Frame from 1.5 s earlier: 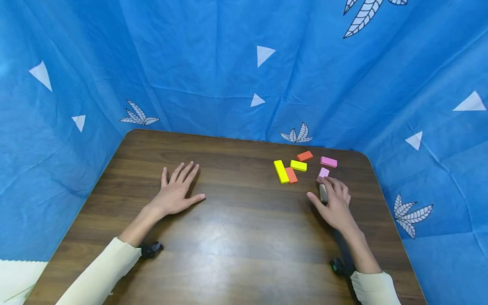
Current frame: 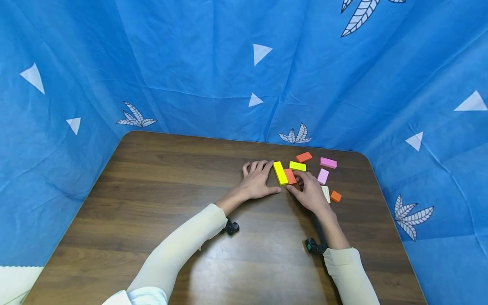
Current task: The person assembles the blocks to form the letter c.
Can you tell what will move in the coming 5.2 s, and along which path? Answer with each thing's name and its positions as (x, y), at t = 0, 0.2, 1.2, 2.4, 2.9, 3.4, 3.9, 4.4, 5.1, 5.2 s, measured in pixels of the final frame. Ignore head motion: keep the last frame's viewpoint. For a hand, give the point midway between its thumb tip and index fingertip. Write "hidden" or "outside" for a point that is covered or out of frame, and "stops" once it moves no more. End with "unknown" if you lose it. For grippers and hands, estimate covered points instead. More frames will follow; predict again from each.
long yellow block: (281, 173) (281, 173) (274, 175) (226, 180) (217, 180) stops
orange rectangular block: (291, 176) (291, 176) (290, 175) (268, 172) (259, 170) (250, 167) (241, 165) (233, 164) stops
left hand: (277, 175) (280, 173) (276, 176) (226, 181) (218, 181) stops
right hand: (290, 180) (291, 180) (292, 178) (270, 171) (260, 169) (251, 166) (242, 163) (234, 163) (230, 162) (229, 162)

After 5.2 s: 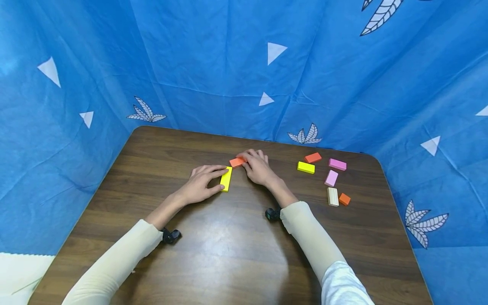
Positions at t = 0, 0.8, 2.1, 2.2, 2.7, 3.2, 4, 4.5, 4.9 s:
short yellow block: (307, 168) (307, 168) (307, 167) (306, 166) (307, 167) (306, 167) (294, 163) (287, 162) (280, 160)
right hand: (238, 160) (238, 159) (310, 166) (311, 167) (312, 169) (311, 168) (299, 165) (291, 163) (284, 162)

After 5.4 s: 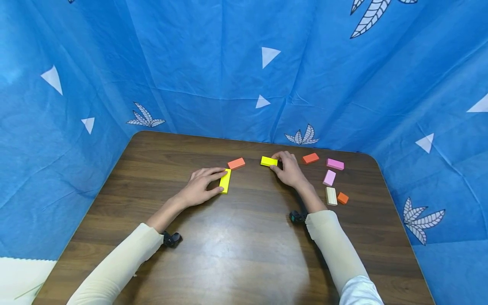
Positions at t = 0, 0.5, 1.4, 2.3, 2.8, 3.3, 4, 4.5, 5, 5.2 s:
short yellow block: (269, 162) (263, 160) (255, 161) stops
right hand: (272, 162) (266, 161) (257, 162) (255, 162) (256, 162) (278, 159) (309, 157) (313, 160) stops

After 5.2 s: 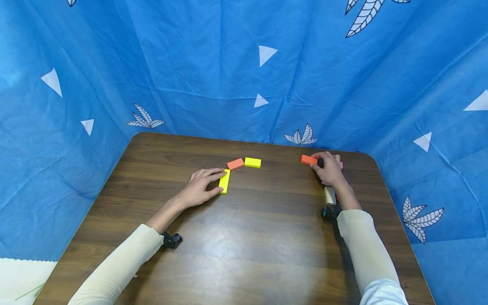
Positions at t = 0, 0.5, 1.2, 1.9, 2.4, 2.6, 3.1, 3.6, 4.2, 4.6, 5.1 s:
orange rectangular block: (309, 160) (304, 160) (293, 163) (283, 165) (277, 166) (273, 165) (269, 165) stops
right hand: (313, 160) (309, 161) (297, 165) (286, 167) (279, 167) (277, 166) (272, 167) (271, 168) (283, 169) (316, 171) (331, 178)

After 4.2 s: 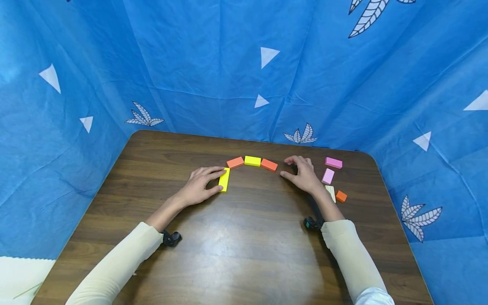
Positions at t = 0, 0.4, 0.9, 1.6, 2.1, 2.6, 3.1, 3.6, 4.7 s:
light pink block: (328, 176) (328, 176) (328, 178) (328, 175) (322, 175) (316, 180) (307, 181) (294, 184) (263, 193)
right hand: (284, 168) (316, 170) (331, 178) (331, 178) (326, 178) (319, 182) (309, 183) (296, 187) (263, 196)

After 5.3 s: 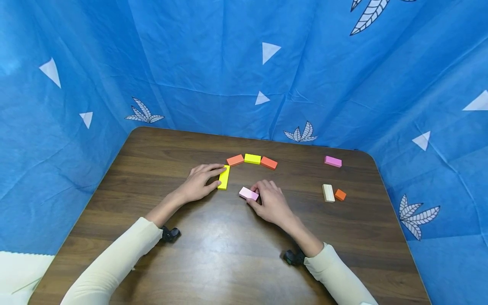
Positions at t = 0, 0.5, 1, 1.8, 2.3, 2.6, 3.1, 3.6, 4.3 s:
light pink block: (249, 195) (238, 197) (231, 198) stops
right hand: (249, 198) (238, 200) (231, 201) (226, 202) (227, 200) (240, 195) (276, 191) (316, 192) (333, 200)

